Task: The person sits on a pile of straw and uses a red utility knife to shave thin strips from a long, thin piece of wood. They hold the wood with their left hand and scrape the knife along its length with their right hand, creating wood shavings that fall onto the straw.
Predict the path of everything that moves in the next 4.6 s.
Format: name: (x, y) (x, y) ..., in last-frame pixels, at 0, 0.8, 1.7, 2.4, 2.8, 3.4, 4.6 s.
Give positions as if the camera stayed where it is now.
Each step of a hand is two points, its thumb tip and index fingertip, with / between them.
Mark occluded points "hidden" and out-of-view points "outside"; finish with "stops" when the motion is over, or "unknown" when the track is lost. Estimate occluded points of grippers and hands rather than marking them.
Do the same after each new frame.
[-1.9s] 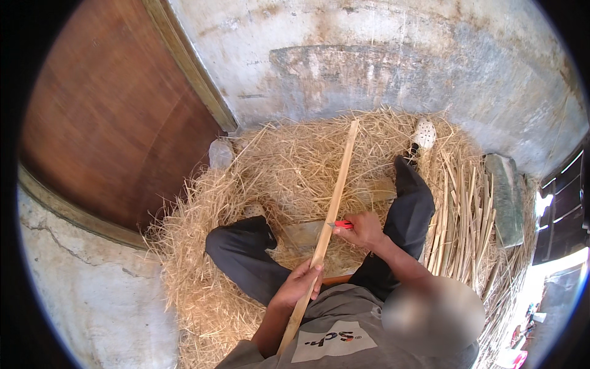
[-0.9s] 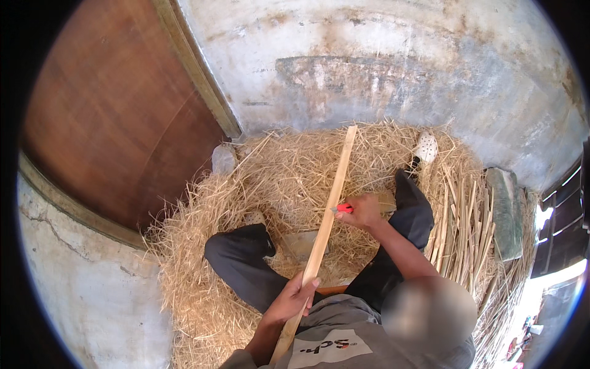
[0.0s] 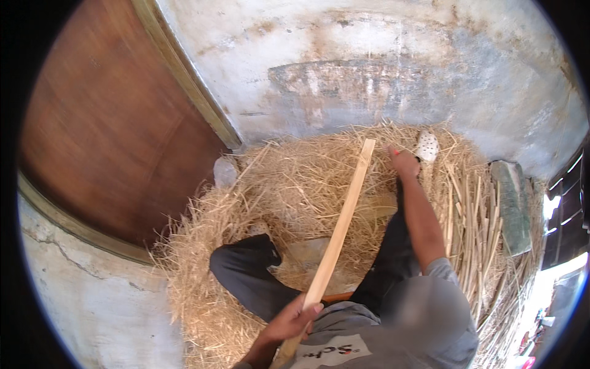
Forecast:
long pale wooden strip: (335, 247) (327, 243) (316, 232) (318, 234) (335, 248) (319, 238) (325, 245)
red utility knife: (394, 151) (367, 154) (341, 206) (344, 194) (384, 149) (343, 201) (359, 169)
left hand: (320, 299)/(319, 298) (320, 299)/(319, 297) (315, 275)/(315, 275) (316, 280)/(317, 277) (322, 299)/(322, 297) (317, 285)/(317, 284) (318, 295)/(320, 292)
right hand: (383, 144)/(396, 158) (367, 147)/(378, 153) (332, 216)/(348, 207) (335, 196)/(350, 192) (372, 142)/(379, 158) (336, 201)/(345, 200) (348, 167)/(359, 170)

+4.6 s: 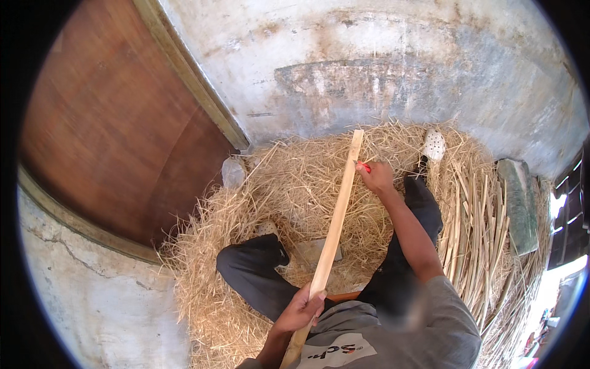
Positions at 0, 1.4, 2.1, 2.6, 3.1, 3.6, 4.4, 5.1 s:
long pale wooden strip: (332, 243) (329, 250) (325, 243) (331, 248) (318, 250) (320, 247) (333, 251) (317, 235)
red utility knife: (365, 168) (376, 154) (357, 181) (365, 172) (351, 200) (347, 200) (370, 172) (355, 188)
left hand: (324, 293)/(326, 290) (320, 304)/(321, 301) (319, 289)/(319, 286) (325, 296)/(325, 292) (316, 290)/(317, 288) (319, 286)/(319, 287) (325, 296)/(325, 294) (314, 281)/(317, 279)
right hand: (355, 166)/(365, 169) (375, 153)/(376, 165) (344, 184)/(354, 185) (356, 169)/(365, 176) (341, 202)/(356, 202) (337, 204)/(353, 200) (357, 172)/(366, 174) (346, 189)/(356, 189)

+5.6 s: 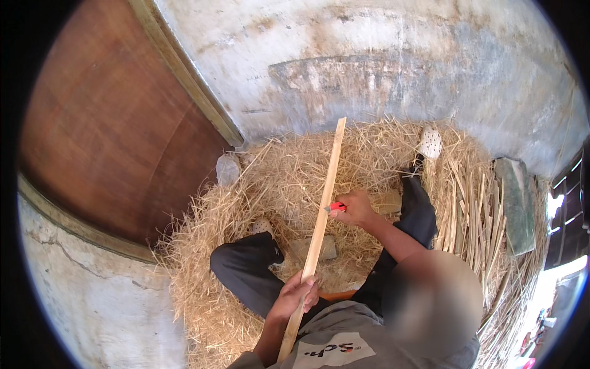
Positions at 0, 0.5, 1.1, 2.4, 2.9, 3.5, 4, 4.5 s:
long pale wooden strip: (318, 236) (318, 241) (325, 241) (313, 238) (315, 238) (324, 245) (309, 234) (309, 229)
red utility knife: (337, 207) (341, 203) (360, 165) (335, 205) (341, 191) (361, 158) (341, 194) (358, 182)
left hand: (313, 278)/(316, 281) (313, 281)/(316, 284) (316, 286)/(320, 289) (312, 282)/(313, 282) (313, 282)/(311, 282) (317, 298)/(316, 295) (307, 285)/(306, 284) (308, 280)/(306, 281)
right hand: (330, 208)/(344, 202) (330, 207)/(341, 203) (349, 164)/(360, 168) (327, 203)/(342, 200) (329, 202)/(346, 196) (356, 155)/(368, 160) (331, 196)/(341, 195) (344, 183)/(355, 190)

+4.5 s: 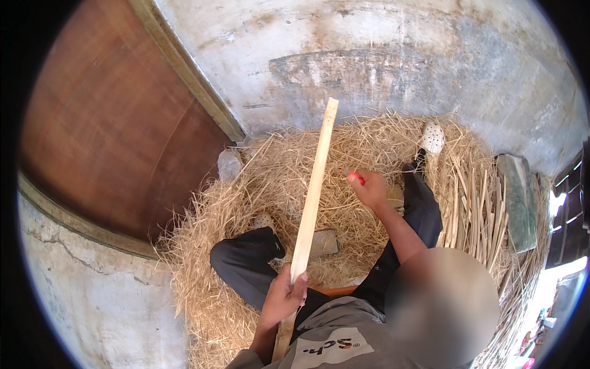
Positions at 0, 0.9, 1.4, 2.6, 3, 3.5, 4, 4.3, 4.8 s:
long pale wooden strip: (308, 224) (321, 234) (332, 237) (322, 238) (326, 237) (323, 247) (308, 221) (323, 220) (320, 228)
red utility knife: (358, 177) (354, 167) (387, 151) (357, 166) (361, 162) (363, 163) (366, 145) (358, 147) (409, 129)
left hand: (307, 276)/(305, 276) (314, 284)/(311, 280) (313, 303)/(311, 300) (314, 292)/(315, 286) (316, 291)/(317, 282) (317, 290)/(318, 288) (302, 279)/(303, 280) (313, 287)/(314, 286) (305, 293)/(307, 288)
right hand: (344, 179)/(355, 185) (340, 171)/(355, 173) (375, 144)/(382, 158) (342, 169)/(352, 171) (347, 162)/(357, 167) (355, 163)/(369, 166) (358, 141)/(367, 152) (350, 144)/(359, 147) (401, 122)/(404, 138)

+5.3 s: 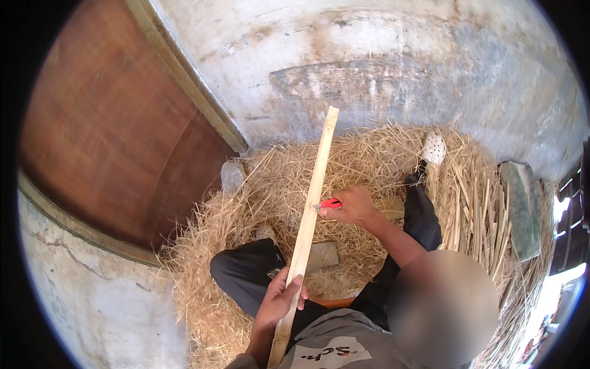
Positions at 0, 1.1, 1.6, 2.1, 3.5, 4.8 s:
long pale wooden strip: (306, 231) (311, 234) (321, 239) (341, 243) (317, 242) (318, 231)
red utility knife: (331, 204) (335, 197) (359, 164) (388, 147) (350, 175) (341, 194)
left hand: (300, 277)/(305, 271) (310, 285)/(310, 278) (314, 298)/(314, 286) (321, 307)/(325, 293) (312, 296)/(301, 264) (310, 289)/(306, 256)
right hand: (319, 215)/(341, 206) (327, 196)/(344, 191) (346, 166)/(363, 167) (381, 145)/(387, 166) (334, 179)/(350, 183) (331, 201)/(344, 192)

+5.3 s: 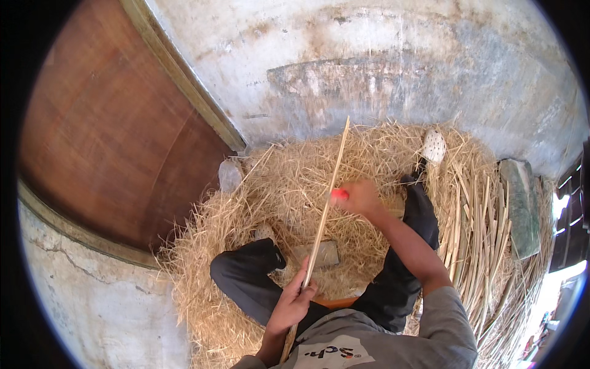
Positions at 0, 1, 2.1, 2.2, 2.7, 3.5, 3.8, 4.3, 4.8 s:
long pale wooden strip: (319, 236) (317, 244) (333, 243) (328, 244) (322, 239) (313, 241) stops
red utility knife: (340, 194) (340, 195) (377, 155) (369, 163) (348, 184) (336, 190) (339, 189) (334, 206) (338, 192)
left hand: (314, 290)/(308, 257) (312, 303)/(305, 268) (318, 303)/(318, 278) (315, 294)/(319, 271) (314, 261)/(323, 252) (310, 266)/(316, 255) (314, 268)/(316, 254) (312, 273)/(313, 254) (315, 278)/(310, 257)
right hand: (331, 194)/(345, 191) (332, 192)/(346, 192) (367, 149)/(375, 166) (361, 159)/(365, 173) (337, 188)/(351, 188) (325, 199)/(345, 195) (327, 196)/(346, 192) (325, 207)/(340, 203) (328, 200)/(347, 195)

